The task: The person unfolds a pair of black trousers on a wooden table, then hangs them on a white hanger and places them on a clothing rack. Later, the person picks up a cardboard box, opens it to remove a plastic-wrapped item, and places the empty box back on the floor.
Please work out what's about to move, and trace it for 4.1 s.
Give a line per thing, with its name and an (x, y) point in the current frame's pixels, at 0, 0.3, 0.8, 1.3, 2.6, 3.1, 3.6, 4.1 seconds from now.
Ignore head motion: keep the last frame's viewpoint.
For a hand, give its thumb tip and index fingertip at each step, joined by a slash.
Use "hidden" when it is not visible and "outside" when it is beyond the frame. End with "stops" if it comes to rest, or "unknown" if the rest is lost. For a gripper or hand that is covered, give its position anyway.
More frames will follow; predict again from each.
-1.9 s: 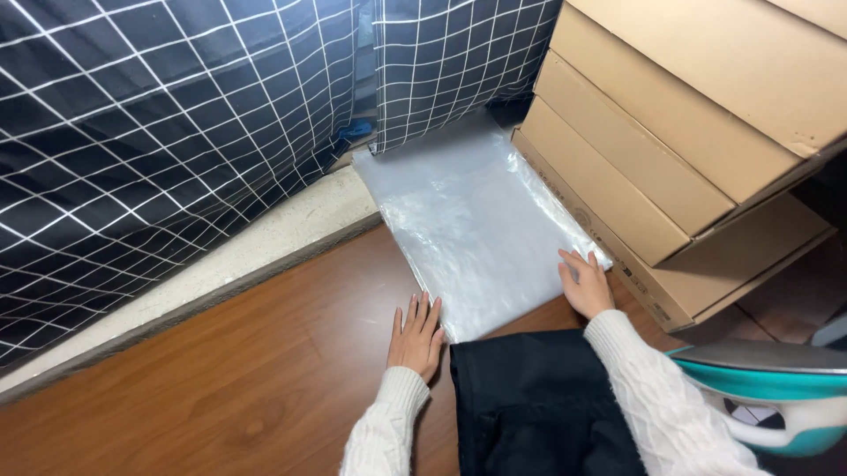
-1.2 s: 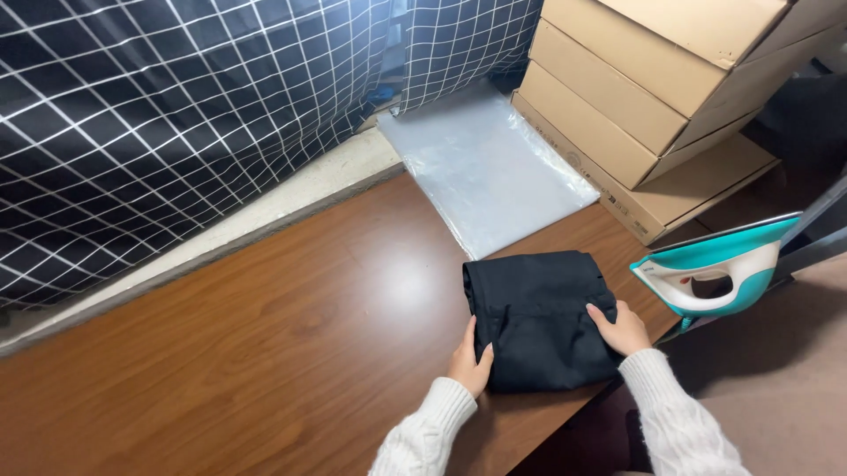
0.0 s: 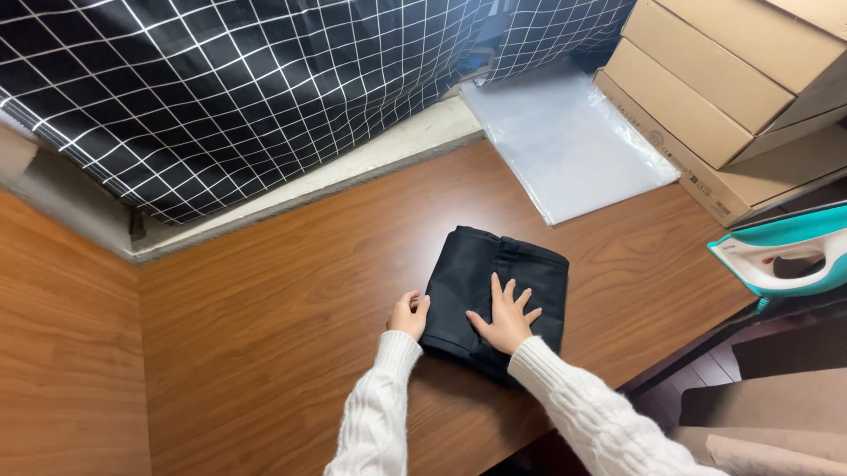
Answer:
black trousers: (492, 301) (482, 302) (494, 310) (536, 298) (612, 285) (607, 283) (563, 312) (557, 309)
left hand: (428, 298)/(419, 294) (438, 311)/(420, 305) (471, 327)/(454, 327) (474, 318)/(466, 320) (568, 306)/(564, 300) (497, 283)/(519, 280) (443, 349)/(438, 344) (502, 350)/(479, 324)
right hand: (469, 316)/(496, 276) (489, 315)/(482, 267) (537, 290)/(520, 267) (645, 235)/(652, 230) (651, 245)/(667, 242) (589, 313)/(545, 290) (526, 325)/(514, 302) (557, 265)/(537, 310)

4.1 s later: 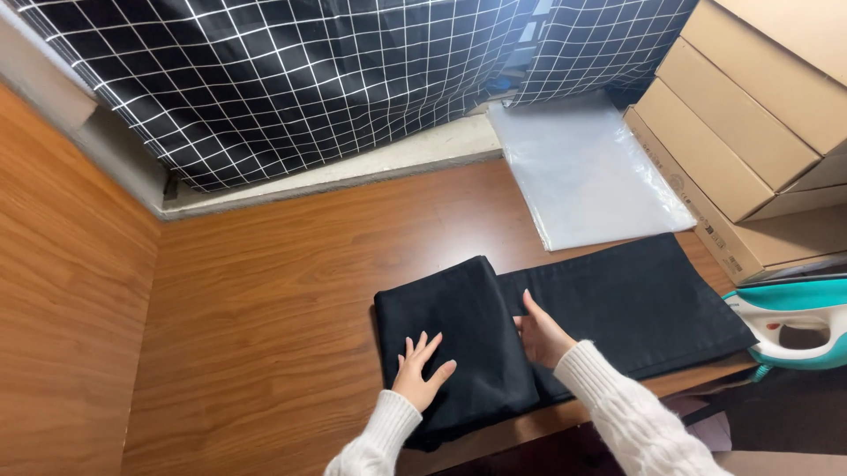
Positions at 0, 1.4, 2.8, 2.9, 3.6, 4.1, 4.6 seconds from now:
black trousers: (529, 337) (475, 351) (354, 374) (349, 374) (345, 360) (278, 406) (318, 390)
left hand: (453, 362)/(441, 334) (274, 409)/(248, 371) outside outside (159, 470)/(148, 467) (216, 467)/(183, 411) (191, 359)/(183, 354)
right hand: (524, 290)/(495, 331) (377, 344)/(384, 334) outside/(144, 451) outside/(146, 454) (178, 381)/(159, 343) (147, 347)/(141, 338) (202, 326)/(205, 326)

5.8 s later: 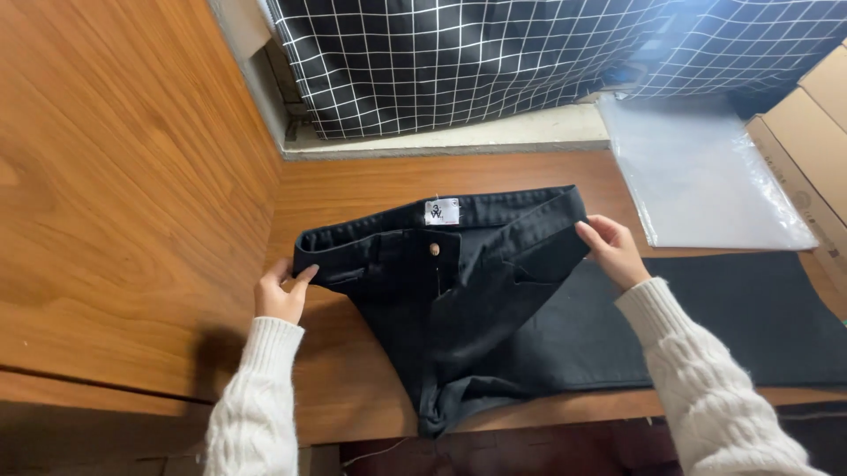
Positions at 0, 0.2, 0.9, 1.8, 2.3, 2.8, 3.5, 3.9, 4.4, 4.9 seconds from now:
black trousers: (503, 317) (513, 342) outside outside outside hidden hidden hidden hidden hidden
left hand: (316, 268)/(305, 268) (333, 299)/(321, 306) outside outside outside outside outside unknown
right hand: (578, 224)/(575, 220) (634, 252)/(629, 245) (786, 462)/(770, 452) unknown

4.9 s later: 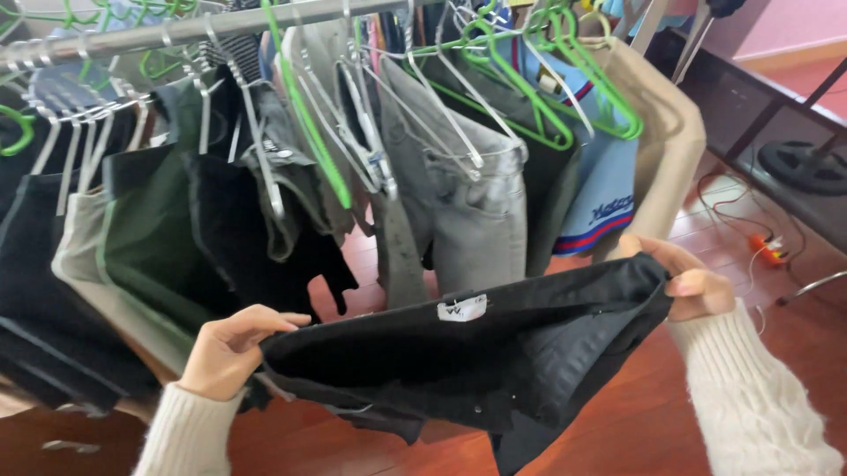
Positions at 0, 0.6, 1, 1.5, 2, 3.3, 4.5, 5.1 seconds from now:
black trousers: (483, 370) (542, 328) (502, 324) (478, 305) (472, 303) (458, 297) (450, 325) (432, 327)
white wire hanger: (562, 90) (562, 90) (562, 90) (562, 90) (562, 90) (531, 60) (521, 60) (528, 57)
left hand: (285, 341)/(291, 335) (345, 311)/(363, 301) (324, 291)/(336, 290) (306, 269)/(329, 251) (349, 245)/(376, 221) (387, 228)/(403, 211) (386, 248)/(409, 233) (369, 254)/(390, 237)
right hand: (672, 286)/(653, 277) (719, 235)/(686, 229) (672, 222)/(655, 211) (642, 211)/(626, 206) (623, 245)/(610, 253) (531, 123)/(545, 104) (526, 109)/(528, 107) (566, 100)/(579, 76)

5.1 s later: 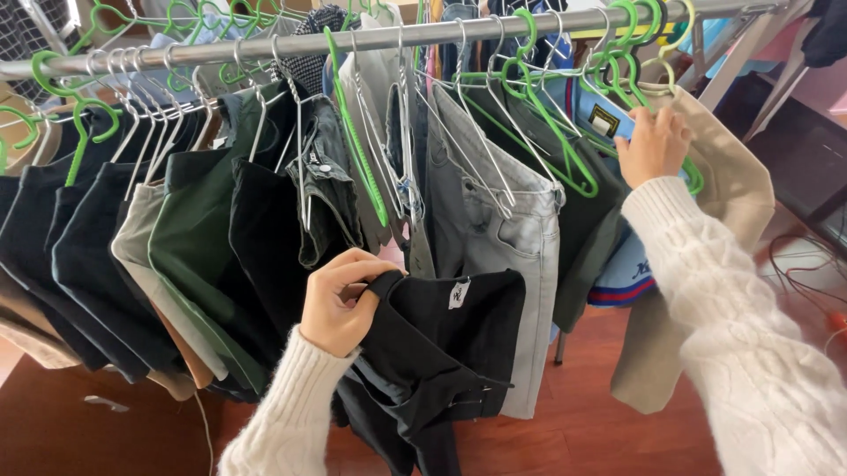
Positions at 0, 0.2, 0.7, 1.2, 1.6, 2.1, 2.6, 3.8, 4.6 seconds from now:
black trousers: (430, 364) (429, 358) (435, 353) (453, 363) (456, 379) (439, 411) (434, 417) (415, 396) (387, 391)
white wire hanger: (582, 95) (587, 96) (613, 117) (799, 201) (631, 300) (582, 324) (545, 328) (511, 316) (480, 262)
left hand: (380, 279)/(402, 266) (378, 279)/(399, 266) (375, 274)/(408, 260) (398, 282)/(429, 279) (394, 275)/(417, 277) (383, 309)/(396, 317) (379, 317)/(384, 322) (317, 296)/(353, 291) (277, 253)/(311, 251)
right hand: (619, 143)/(635, 119) (613, 143)/(619, 140) (654, 122)/(649, 128) outside (770, 329)/(723, 330) (697, 334)/(674, 357) (641, 336)/(613, 351) (603, 325)/(576, 337) (520, 398)/(505, 384)

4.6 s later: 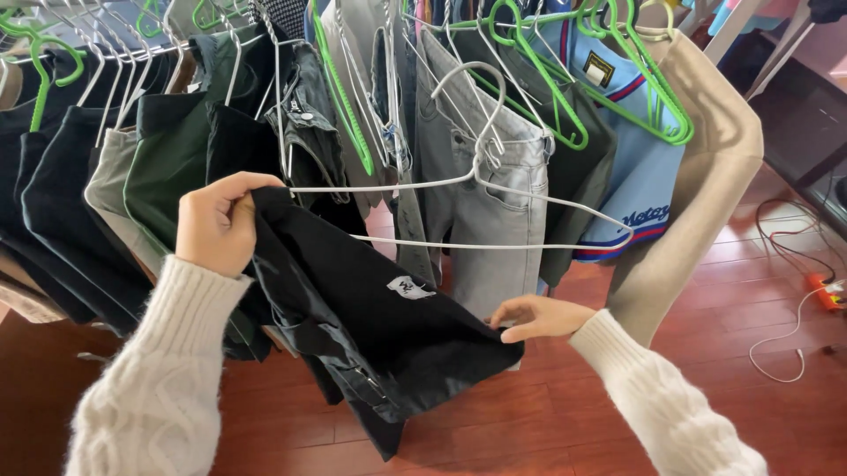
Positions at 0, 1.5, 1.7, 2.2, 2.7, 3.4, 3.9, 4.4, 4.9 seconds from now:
black trousers: (371, 331) (392, 320) (390, 326) (409, 343) (438, 341) (446, 328) (450, 321) (459, 337) (468, 351)
white wire hanger: (463, 205) (387, 205) (380, 212) (385, 235) (423, 219) (455, 212) (464, 209) (478, 230) (484, 238)
left hand: (252, 190)/(288, 187) (179, 237)/(212, 228) (173, 236)/(206, 227) (208, 244)/(230, 237) (240, 245)/(263, 231) (264, 235)/(266, 237) (265, 226)/(279, 218) (294, 214)/(301, 206) (277, 227)/(289, 214)
right hand: (502, 340)/(488, 329) (585, 244)/(572, 225) (594, 248)/(567, 244) (596, 283)/(576, 290) (613, 260)/(591, 264) (622, 241)/(609, 256) (630, 232)/(621, 252) (589, 274)/(542, 267) (602, 278)/(580, 302)

